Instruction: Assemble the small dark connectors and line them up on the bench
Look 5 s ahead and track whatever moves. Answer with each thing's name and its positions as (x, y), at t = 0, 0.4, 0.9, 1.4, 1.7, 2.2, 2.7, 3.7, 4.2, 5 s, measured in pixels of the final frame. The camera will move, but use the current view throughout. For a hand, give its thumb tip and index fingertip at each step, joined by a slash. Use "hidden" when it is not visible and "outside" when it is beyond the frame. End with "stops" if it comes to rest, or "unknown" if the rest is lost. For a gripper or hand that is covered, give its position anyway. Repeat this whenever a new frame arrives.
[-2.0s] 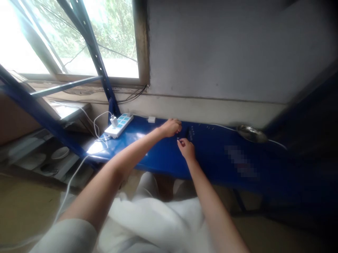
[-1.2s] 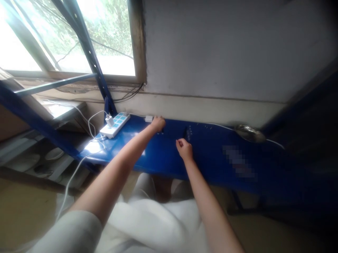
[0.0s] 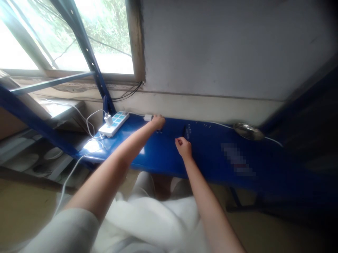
small dark connector: hidden hidden hidden (183, 133) (179, 136) (167, 134) (169, 134) (166, 134) (170, 134) (174, 140)
small silver metal insert: hidden hidden hidden hidden hidden hidden (186, 133) (172, 135) (176, 135) (177, 138)
left hand: (161, 127)/(162, 127) (161, 127)/(163, 127) (176, 134)/(183, 128) (180, 137)/(183, 135) (178, 137)/(178, 136) (165, 136)/(165, 135) (167, 136)/(167, 135) (163, 134)/(164, 131) (168, 136)/(167, 129) (173, 140)/(172, 139)
right hand: (176, 140)/(176, 143) (176, 139)/(176, 142) (184, 137)/(183, 139) (192, 138)/(191, 137) (186, 141)/(186, 138) (183, 141)/(184, 137) (183, 140)/(182, 137) (177, 139)/(175, 138) (181, 138)/(179, 136) (181, 138)/(179, 136)

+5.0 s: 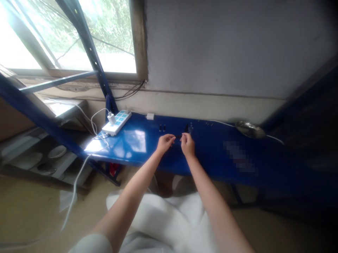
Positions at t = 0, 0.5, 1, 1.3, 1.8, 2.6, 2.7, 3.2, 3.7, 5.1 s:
small dark connector: (177, 138) (177, 139) (180, 137) (177, 129) (169, 128) stops
small dark connector: hidden hidden hidden hidden hidden hidden hidden hidden (187, 129) (170, 133)
left hand: (176, 138)/(175, 137) (176, 138)/(175, 137) (177, 137)/(178, 136) (174, 126)/(176, 126) (168, 125)/(170, 126) (167, 125)/(169, 126) (167, 125)/(169, 126) (170, 125)/(173, 122) (181, 136)/(189, 125) (169, 134)/(167, 134)
right hand: (184, 136)/(182, 134) (181, 141)/(180, 136) (181, 141)/(182, 134) (182, 140)/(183, 133) (182, 141)/(181, 133) (182, 141)/(181, 134) (182, 141)/(181, 134) (183, 140)/(182, 134) (191, 138)/(190, 135) (183, 136)/(188, 133)

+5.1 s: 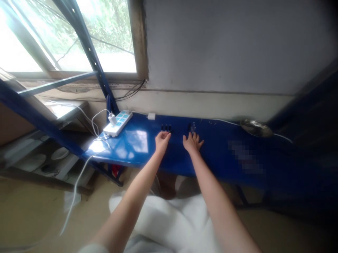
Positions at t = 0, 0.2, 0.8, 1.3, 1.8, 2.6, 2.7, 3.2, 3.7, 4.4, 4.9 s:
small dark connector: (172, 133) (173, 134) (175, 134) (174, 134) (178, 135) (177, 139) (178, 139) (174, 129) stops
small silver metal insert: (192, 131) (192, 131) (181, 133) (180, 133) (181, 135) hidden hidden hidden hidden hidden hidden
left hand: (170, 134)/(168, 134) (172, 135)/(170, 135) (174, 135)/(172, 135) (171, 135)/(170, 134) (176, 139)/(176, 134) (175, 136)/(175, 136) (176, 136)/(175, 136) (173, 135)/(173, 138) stops
right hand: (186, 136)/(190, 133) (187, 136)/(190, 133) (187, 135)/(185, 135) (186, 136)/(185, 135) (185, 136)/(183, 135) (178, 140)/(178, 137) (178, 139)/(178, 139) (175, 132)/(175, 133) (173, 133)/(174, 132) (197, 134)/(196, 134) (190, 132)/(192, 131)

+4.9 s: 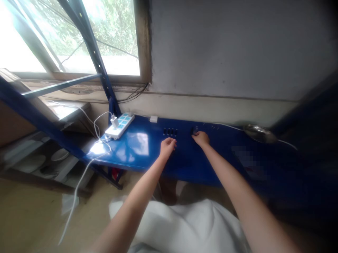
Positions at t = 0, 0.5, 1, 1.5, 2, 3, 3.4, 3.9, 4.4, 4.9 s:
small dark connector: (193, 132) (193, 133) (191, 131) (191, 131) (182, 140) (176, 141) (177, 141) (178, 141) (178, 141) (183, 146)
left hand: (176, 140)/(176, 143) (175, 140)/(176, 143) (176, 140)/(176, 143) (177, 141)/(178, 144) (180, 145)/(185, 139) (174, 140)/(175, 139) (173, 139)/(174, 138) (174, 140)/(175, 138) (175, 140)/(176, 135) (180, 144)/(183, 141)
right hand: (193, 136)/(195, 135) (194, 135)/(195, 136) (190, 134)/(189, 135) (190, 134)/(190, 135) (184, 142)/(184, 142) (184, 142)/(184, 142) (183, 144)/(183, 146) stops

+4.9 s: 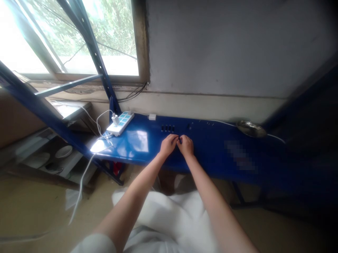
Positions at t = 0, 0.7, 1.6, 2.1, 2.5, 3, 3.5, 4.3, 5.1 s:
small dark connector: (178, 140) (178, 130) stops
small dark connector: (189, 127) (189, 127) (189, 127) (187, 127) (186, 126) (178, 134) stops
left hand: (177, 138)/(180, 136) (170, 134)/(171, 137) (170, 135)/(171, 139) (171, 135)/(171, 139) (171, 135)/(172, 140) (176, 139)/(178, 134) (175, 138)/(175, 135) (173, 135)/(173, 133) (173, 135)/(174, 133)
right hand: (180, 140)/(179, 140) (178, 134)/(178, 134) (194, 131)/(196, 130) (184, 127)/(188, 123) (186, 125)/(188, 124) (182, 136)/(177, 132) (178, 137)/(174, 132) (180, 135)/(181, 130) (181, 135)/(180, 130)

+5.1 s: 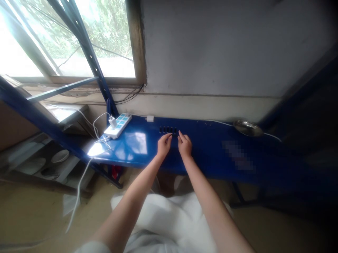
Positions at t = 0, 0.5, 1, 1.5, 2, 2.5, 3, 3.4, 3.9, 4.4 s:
small dark connector: (173, 136) (177, 138) (177, 138) (184, 133) (179, 131) stops
left hand: (172, 137)/(172, 134) (174, 139)/(175, 137) (175, 139)/(175, 137) (174, 138)/(172, 136) (171, 137)/(172, 139) (167, 135)/(168, 137) (145, 135)/(143, 129) (148, 138)/(150, 130) (149, 138)/(150, 130) (150, 137)/(152, 130)
right hand: (179, 137)/(178, 132) (182, 139)/(179, 130) (179, 139)/(179, 131) (181, 134)/(182, 135) (179, 133)/(180, 132) (183, 135)/(186, 131) (195, 141)/(197, 135) (196, 141)/(196, 133) (194, 139)/(190, 132) (185, 133)/(187, 124)

